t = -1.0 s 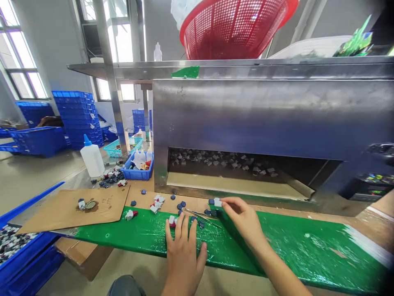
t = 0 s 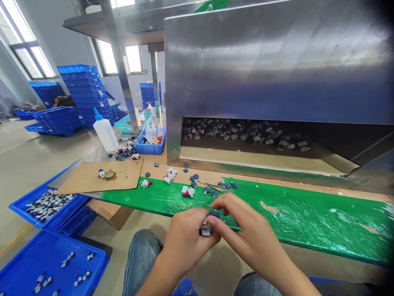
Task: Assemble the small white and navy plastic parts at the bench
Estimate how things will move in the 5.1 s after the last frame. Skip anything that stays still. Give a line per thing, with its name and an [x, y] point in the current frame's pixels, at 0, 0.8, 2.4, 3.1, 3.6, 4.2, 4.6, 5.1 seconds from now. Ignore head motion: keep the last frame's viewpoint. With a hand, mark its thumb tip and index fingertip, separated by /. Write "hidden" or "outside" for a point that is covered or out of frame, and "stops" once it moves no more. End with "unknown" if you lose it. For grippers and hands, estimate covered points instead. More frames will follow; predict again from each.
white and red plastic body: [206, 229] [205, 228] hidden [187, 252] [194, 252] [203, 251] [198, 250] [205, 245]
navy plastic cap: [214, 215] [210, 218] hidden [192, 257] hidden hidden hidden [214, 246]
left hand: [216, 225]/[212, 230] [215, 226]/[210, 210] [185, 236]/[192, 257] [176, 230]/[190, 251] [198, 257]/[191, 252] [203, 255]/[200, 246] [192, 231]/[194, 249] [211, 250]/[208, 247]
right hand: [212, 214]/[214, 212] [206, 202]/[213, 222] [193, 249]/[182, 255] [194, 238]/[188, 258] [189, 234]/[195, 259] [199, 229]/[205, 252] [200, 226]/[203, 245] [211, 225]/[216, 253]

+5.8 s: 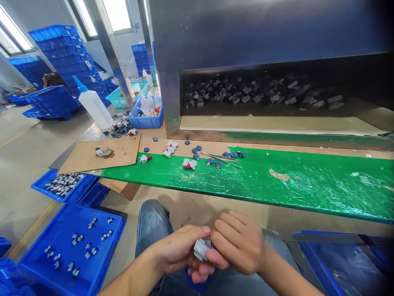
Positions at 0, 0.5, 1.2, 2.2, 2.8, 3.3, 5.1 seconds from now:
white and red plastic body: [201, 249] [206, 222] [195, 226] [194, 224] [193, 236] [194, 226] [195, 258]
navy plastic cap: [216, 219] [215, 223] [205, 221] hidden [201, 237] [204, 228] hidden
left hand: [209, 224]/[212, 262] [214, 229]/[208, 217] [210, 230]/[202, 219] [201, 236]/[199, 212] [201, 210]/[198, 237] [195, 245]/[196, 212] unknown
right hand: [209, 248]/[217, 242] [210, 198]/[217, 224] [198, 199]/[202, 226] [199, 216]/[205, 228] [199, 241]/[203, 239] [200, 217]/[208, 234] [201, 259]/[209, 257]

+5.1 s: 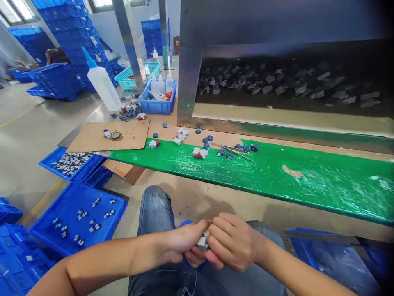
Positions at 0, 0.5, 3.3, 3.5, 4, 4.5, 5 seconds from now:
white and red plastic body: [203, 242] [210, 207] hidden [214, 197] [213, 191] [211, 189] [212, 188]
navy plastic cap: hidden hidden [313, 176] [272, 178] [248, 176] [243, 204] [238, 189]
right hand: [210, 243]/[215, 242] [209, 193]/[214, 212] [369, 142]/[334, 197] [294, 152]/[263, 194] [253, 171]/[236, 179] [231, 196]/[221, 200] [223, 185]/[221, 191]

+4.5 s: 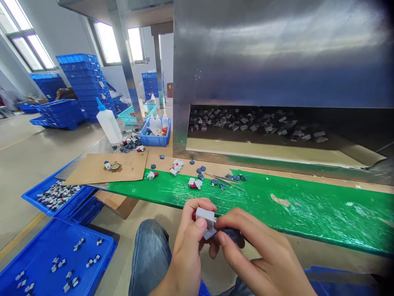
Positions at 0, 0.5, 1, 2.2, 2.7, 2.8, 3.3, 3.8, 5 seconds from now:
white and red plastic body: [206, 223] [207, 220] [187, 181] [174, 164] [186, 170] [187, 171] [201, 184] stops
navy plastic cap: [233, 237] [229, 222] [224, 192] [224, 183] [224, 189] [223, 190] [224, 191] [223, 187] hidden
left hand: [202, 212]/[212, 210] [206, 206]/[215, 210] [186, 174]/[185, 168] [177, 167]/[170, 163] [188, 172]/[183, 168] [190, 176]/[187, 171] [201, 188]/[201, 173] [203, 190]/[203, 178] [197, 180]/[194, 169]
right hand: [223, 229]/[215, 233] [215, 217]/[215, 223] [221, 191]/[220, 187] [221, 186]/[222, 189] [221, 189]/[222, 190] [222, 190]/[222, 189] [221, 192]/[221, 190] [224, 189]/[225, 183] [198, 125]/[202, 127]

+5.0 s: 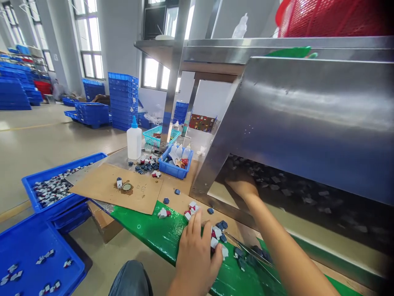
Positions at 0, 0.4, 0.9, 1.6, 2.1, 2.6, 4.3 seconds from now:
white and navy plastic part: hidden [244, 228] [258, 293] outside outside outside hidden
left hand: [216, 245]/[213, 225] [215, 251]/[216, 228] outside/[249, 275] outside outside outside [221, 235]/[224, 239]
right hand: [224, 171]/[228, 175] [251, 230]/[251, 214] outside/[260, 274] outside outside outside [261, 172]/[264, 179]

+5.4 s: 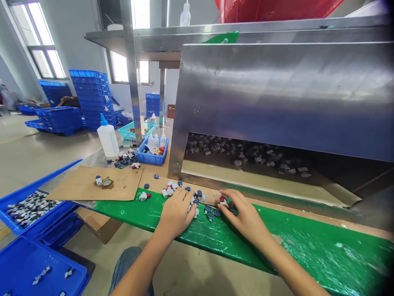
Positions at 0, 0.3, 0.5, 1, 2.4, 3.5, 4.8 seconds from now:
white and navy plastic part: hidden hidden hidden hidden [186, 213] hidden [199, 236]
white, red and navy plastic part: [223, 201] [225, 204] [220, 210] hidden hidden [215, 219] [215, 219]
left hand: [195, 204]/[196, 194] [200, 209]/[201, 196] [200, 209]/[199, 198] [198, 207]/[196, 194] [194, 218]/[194, 208] [200, 231]/[196, 228] [199, 242]/[191, 230]
right hand: [222, 204]/[219, 193] [224, 208]/[224, 195] [220, 215]/[218, 202] [209, 207]/[202, 190] [215, 218]/[200, 225] [195, 217]/[204, 238] [192, 216]/[202, 241]

